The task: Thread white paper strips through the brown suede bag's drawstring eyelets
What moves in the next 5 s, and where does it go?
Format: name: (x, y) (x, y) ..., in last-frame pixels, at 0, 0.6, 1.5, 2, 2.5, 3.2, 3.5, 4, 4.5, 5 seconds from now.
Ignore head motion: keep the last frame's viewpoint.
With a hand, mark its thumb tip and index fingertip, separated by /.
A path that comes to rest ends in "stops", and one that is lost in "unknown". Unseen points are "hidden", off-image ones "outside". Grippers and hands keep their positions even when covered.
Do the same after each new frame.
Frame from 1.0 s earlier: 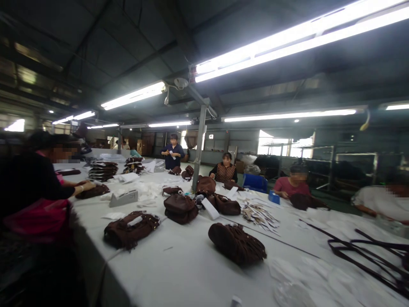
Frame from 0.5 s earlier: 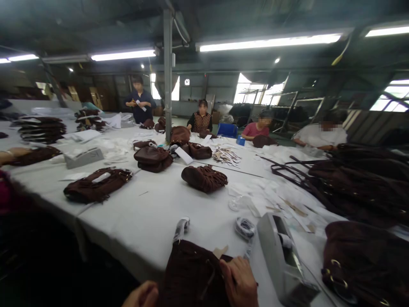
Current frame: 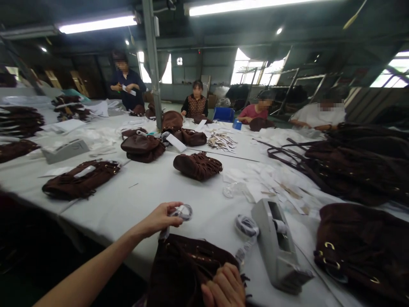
brown fringed suede bag: (189, 273) (201, 274) (199, 263) (191, 248) (195, 246) (197, 237) (192, 243) (190, 250) (188, 252) (185, 248)
coiled strap wrapped in white: (182, 211) (188, 253) (178, 217) (176, 210) (174, 204) stops
coiled strap wrapped in white: (247, 226) (247, 226) (247, 226) (247, 226) (230, 206) (221, 197) stops
left hand: (181, 211)/(182, 210) (183, 264)/(196, 262) (188, 226)/(187, 216) (181, 194)/(181, 188) (204, 236)/(206, 227) (202, 213)/(201, 212) (200, 217)/(197, 220) (197, 236)/(202, 232) (199, 232)/(202, 239) (201, 240)/(201, 246)
right hand: (208, 280)/(206, 292) (219, 255)/(218, 268) (241, 237)/(240, 231) (249, 222)/(251, 219) (236, 207)/(235, 211) (227, 205)/(225, 199) (210, 236)/(206, 228) (210, 234)/(205, 230) (203, 217)/(202, 237) (200, 218)/(205, 233)

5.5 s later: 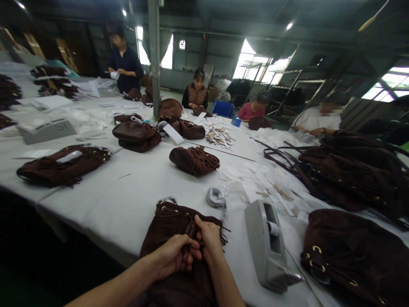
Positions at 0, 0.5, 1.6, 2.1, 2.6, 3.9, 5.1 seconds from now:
brown fringed suede bag: (180, 254) (180, 252) (184, 256) (189, 251) (184, 245) (183, 249) (187, 256)
left hand: (193, 241)/(197, 247) (195, 239)/(194, 249) (192, 235)/(194, 245) (192, 222)/(186, 222) (204, 220)/(192, 224) (186, 209)/(183, 214) (203, 219)/(200, 227)
right hand: (196, 212)/(195, 226) (185, 222)/(189, 231) (222, 220)/(221, 219) (207, 219)/(207, 221) (220, 206)/(212, 210) (189, 216)/(191, 221) (205, 237)/(196, 241)

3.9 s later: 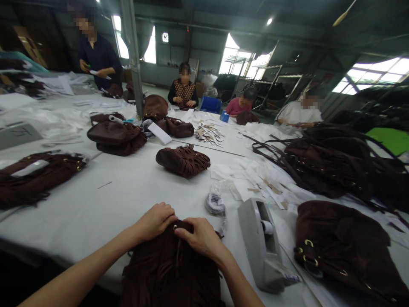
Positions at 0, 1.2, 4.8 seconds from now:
left hand: (176, 217)/(172, 222) (194, 228)/(191, 237) (182, 232)/(181, 241)
right hand: (178, 226)/(182, 230) (197, 248)/(188, 252) unknown

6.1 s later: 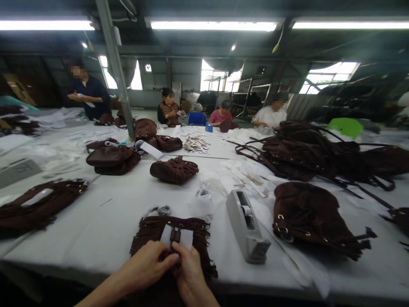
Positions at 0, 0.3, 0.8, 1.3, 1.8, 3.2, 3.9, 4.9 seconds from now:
white paper strip: (177, 238) (177, 240) (178, 241) (175, 238) (170, 243) (166, 247) (169, 246) (166, 249)
left hand: (175, 249)/(169, 257) (172, 229)/(173, 239) (179, 235)/(181, 243) (178, 238)/(179, 249) (172, 238)/(174, 246) (167, 243)/(168, 238) (170, 251)/(175, 245) (172, 240)/(172, 249)
right hand: (174, 242)/(177, 236) (176, 239)/(176, 236) (181, 248)/(183, 235) (176, 255)/(174, 241) (179, 239)/(176, 250) (170, 236)/(170, 243) (176, 231)/(173, 237) (169, 231)/(170, 244)

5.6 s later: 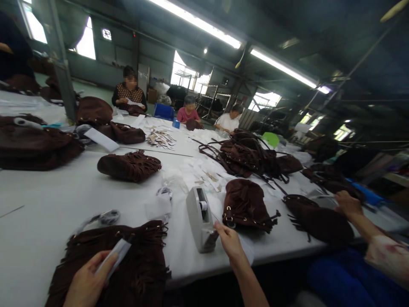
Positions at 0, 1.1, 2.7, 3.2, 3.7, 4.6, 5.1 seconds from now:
brown fringed suede bag: (115, 269) (116, 272) hidden hidden (122, 259) (117, 268) (118, 267)
right hand: (218, 218)/(215, 226) (209, 250)/(207, 255) unknown

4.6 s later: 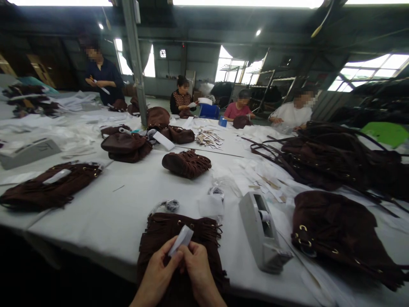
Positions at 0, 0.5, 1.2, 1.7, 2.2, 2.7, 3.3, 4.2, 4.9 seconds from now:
left hand: (181, 248)/(181, 235) (175, 250)/(174, 240) (170, 255)/(177, 247) (176, 243)/(176, 246) (177, 243)/(178, 248) (174, 249)/(175, 249) (174, 251)/(174, 250) (178, 250)/(177, 248) (177, 255)/(180, 251)
right hand: (179, 245)/(174, 249) (176, 243)/(172, 245) (179, 241)/(174, 248) (179, 234)/(174, 249) (181, 233)/(176, 250) (293, 236)/(289, 234) (286, 242)/(284, 244) (219, 269)/(217, 276) (178, 249)/(179, 260)

